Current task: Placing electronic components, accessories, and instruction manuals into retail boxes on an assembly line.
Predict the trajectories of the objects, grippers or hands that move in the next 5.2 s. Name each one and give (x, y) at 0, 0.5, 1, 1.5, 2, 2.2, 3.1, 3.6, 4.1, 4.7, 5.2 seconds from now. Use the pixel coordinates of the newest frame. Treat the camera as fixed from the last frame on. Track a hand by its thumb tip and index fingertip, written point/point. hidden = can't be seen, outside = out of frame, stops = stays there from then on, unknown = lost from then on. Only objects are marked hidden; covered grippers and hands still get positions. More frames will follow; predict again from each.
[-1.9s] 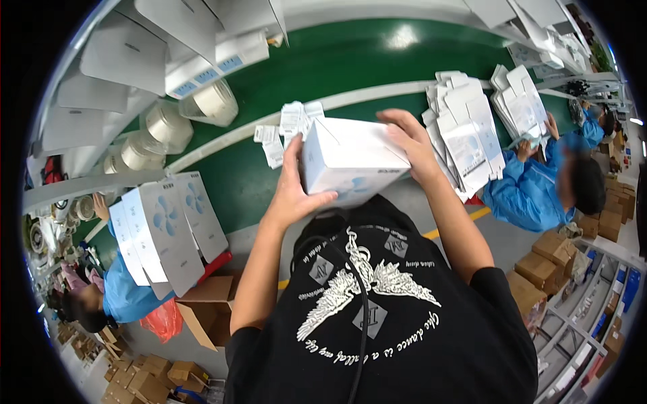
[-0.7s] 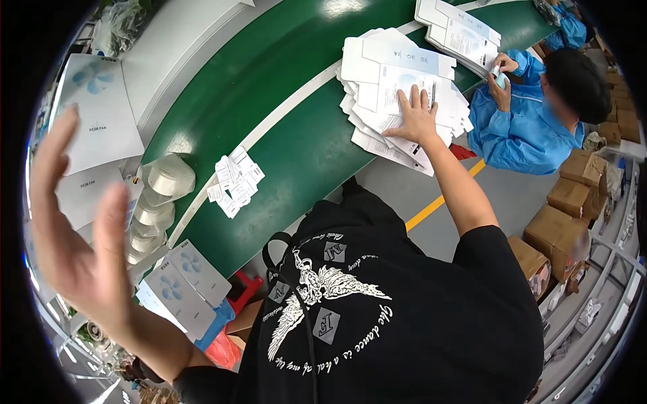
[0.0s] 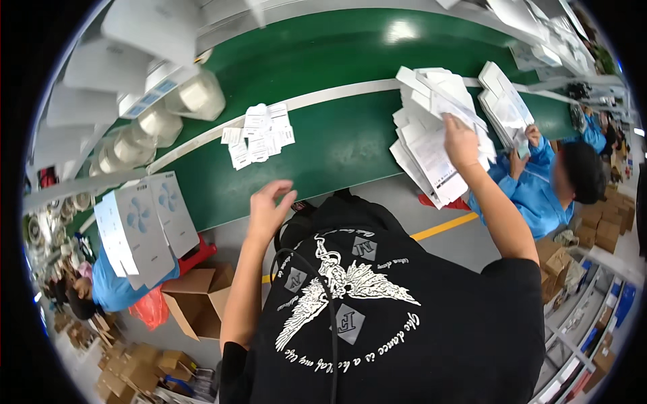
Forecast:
white desk fan retail box: (445, 113) (319, 144) (296, 155) (293, 180) (287, 172) (289, 173) (303, 153) (279, 13) hidden hidden hidden
white desk fan retail box: hidden hidden hidden (446, 138) (446, 138) (446, 138) (446, 138) (454, 132) (445, 130) (428, 140) (318, 160)
left hand: (296, 194)/(291, 183) (298, 145)/(285, 135) (268, 171)/(254, 167) (297, 203)/(257, 143) (283, 197)/(264, 166) (286, 194)/(267, 164) (287, 185)/(256, 133) unknown
right hand: (449, 130)/(443, 116) (363, 118)/(387, 84) (333, 134)/(344, 123) (279, 162)/(282, 169) (336, 132)/(332, 121) (313, 150)/(309, 140) (373, 126)/(373, 127) (412, 153)/(417, 151) (408, 167)/(421, 144) (419, 137)/(413, 128) (349, 138)/(374, 107)

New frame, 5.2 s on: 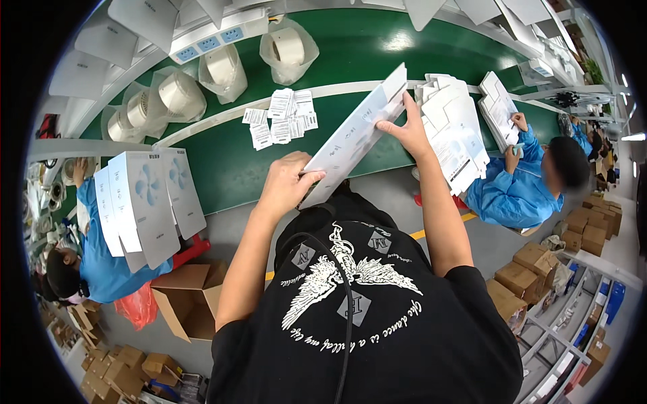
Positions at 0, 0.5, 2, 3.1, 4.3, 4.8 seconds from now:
white desk fan retail box: (354, 136) (295, 151) (339, 144) (343, 155) (198, 195) (198, 195)
white desk fan retail box: (453, 131) (453, 131) (453, 131) (453, 131) (438, 120) (371, 104)
left hand: (321, 172)/(312, 162) (265, 187)/(258, 175) (334, 162)/(305, 112) (340, 169)/(301, 129) (381, 150)/(402, 126) (337, 120)/(323, 114)
right hand: (380, 121)/(401, 97) (334, 129)/(351, 112) (319, 131)/(340, 143) (371, 123)/(368, 116) (468, 103)/(471, 108) (398, 115)/(413, 92)

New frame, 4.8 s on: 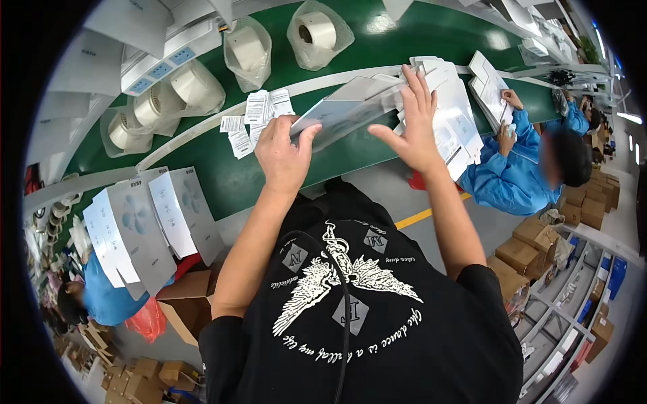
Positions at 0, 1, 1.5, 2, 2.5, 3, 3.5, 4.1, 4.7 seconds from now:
white desk fan retail box: (349, 109) (288, 180) (317, 183) (275, 186) (148, 237) (152, 228) stops
white desk fan retail box: (450, 116) (450, 116) (450, 116) (450, 116) (438, 111) (445, 111) (386, 83) (279, 149) (299, 173)
left hand: (314, 127)/(298, 123) (290, 198)/(272, 170) (317, 182)/(296, 156) (275, 194)/(226, 168) (130, 213)/(101, 217) (270, 170)/(261, 142) (330, 107)/(325, 104) (268, 148)/(234, 128) (310, 191)/(276, 137)
right hand: (381, 116)/(396, 88) (299, 162)/(302, 158) (327, 158)/(330, 152) (407, 118)/(416, 110) (436, 125)/(458, 101) (463, 104)/(475, 96) (450, 99)/(455, 64) (323, 119)/(329, 113) (302, 159)/(317, 166)

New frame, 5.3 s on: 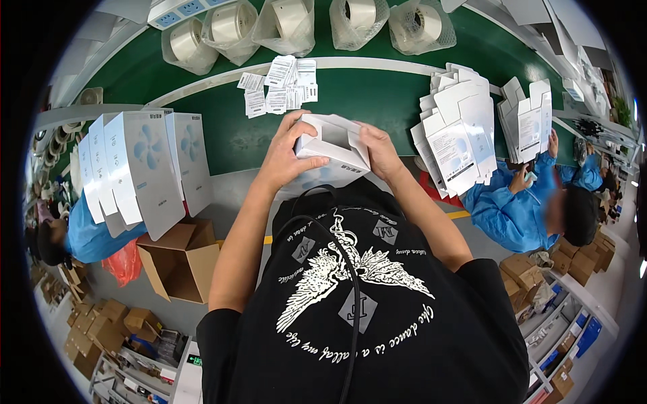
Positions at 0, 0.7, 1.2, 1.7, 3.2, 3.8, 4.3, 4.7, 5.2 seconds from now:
white desk fan retail box: (329, 151) (274, 150) (323, 130) (323, 130) (323, 136) (330, 136) (469, 61) (464, 19) (463, 27)
white desk fan retail box: (460, 131) (460, 131) (460, 131) (460, 131) (460, 131) (460, 131) (460, 131) (460, 131) (482, 105)
white fan in bubble wrap: (422, 26) (422, 26) (422, 26) (422, 26) (465, 52) (327, 119) hidden hidden hidden
small white instruction leaflet: hidden (308, 70) (312, 72) (363, 81) hidden hidden hidden hidden hidden
left hand: (326, 162)/(316, 134) (233, 154)/(223, 153) (296, 157)/(316, 163) (283, 70)/(287, 70) (297, 122)/(283, 120) (314, 106)/(305, 105) (277, 257)/(278, 257) (289, 273)/(289, 273) (271, 246)/(272, 246)
right hand: (351, 132)/(346, 125) (322, 77)/(325, 70) (317, 76)/(320, 67) (371, 84)/(369, 81) (464, 49)/(491, 52) (346, 144)/(327, 111) (468, 65)/(472, 54) (455, 16)/(464, 10) (453, 142)/(468, 127)

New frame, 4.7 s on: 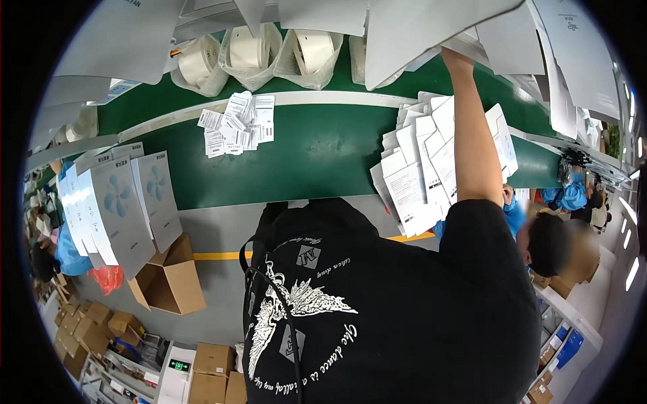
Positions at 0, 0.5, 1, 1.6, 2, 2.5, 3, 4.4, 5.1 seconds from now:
white desk fan retail box: (445, 45) (439, 59) (439, 59) hidden hidden hidden hidden hidden hidden
white desk fan retail box: (443, 151) (452, 149) (321, 201) (219, 169) (181, 206) (201, 194) (231, 210) (282, 173) (271, 193)
white fan in bubble wrap: (311, 57) (311, 57) (311, 57) (311, 57) (311, 57) (311, 57) (311, 57) (311, 57) (400, 65)
left hand: (255, 297)/(255, 296) (237, 274)/(238, 273) (398, 192)/(431, 162) (218, 158)/(209, 152) (244, 188)/(206, 106) (233, 184)/(220, 156) (235, 203)/(213, 175) (262, 184)/(287, 183) (268, 162)/(271, 138)
right hand: (438, 39)/(450, 31) (421, 180)/(440, 163) (418, 178)/(409, 162) (299, 129)/(322, 116) (240, 140)/(251, 150) (298, 127)/(298, 117) (257, 184)/(269, 173) (307, 175)/(313, 170) (392, 59)/(420, 45)

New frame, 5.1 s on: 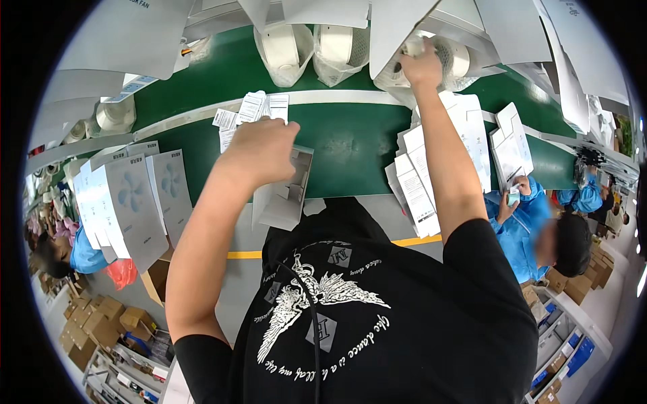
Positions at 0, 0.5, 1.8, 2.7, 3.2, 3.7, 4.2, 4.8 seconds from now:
white desk fan retail box: (129, 207) (129, 207) (132, 245) (275, 200) (275, 200) (275, 200) (282, 199) (284, 204)
white desk fan retail box: (283, 189) hidden (241, 51) stops
white fan in bubble wrap: (407, 63) (296, 205) hidden hidden hidden hidden hidden hidden
white fan in bubble wrap: (455, 63) (455, 63) (455, 63) (455, 63) (455, 63) (455, 63) (455, 63) (490, 87)
small white instruction leaflet: hidden hidden hidden (294, 102) (294, 134) (269, 142) (293, 137) (293, 137)
left hand: (280, 160)/(283, 137) (287, 147)/(286, 143) (118, 303)/(115, 295) (248, 165)/(244, 154) (270, 150)/(272, 152) (250, 157)/(242, 162) (265, 203)/(263, 192) (256, 214)/(242, 193)
right hand: (400, 57)/(426, 42) (353, 208)/(370, 166) (323, 95)/(320, 91) (295, 108)/(299, 101) (300, 136)/(300, 127) (283, 135)/(287, 126) (331, 105)/(341, 97) (483, 63)/(499, 57)

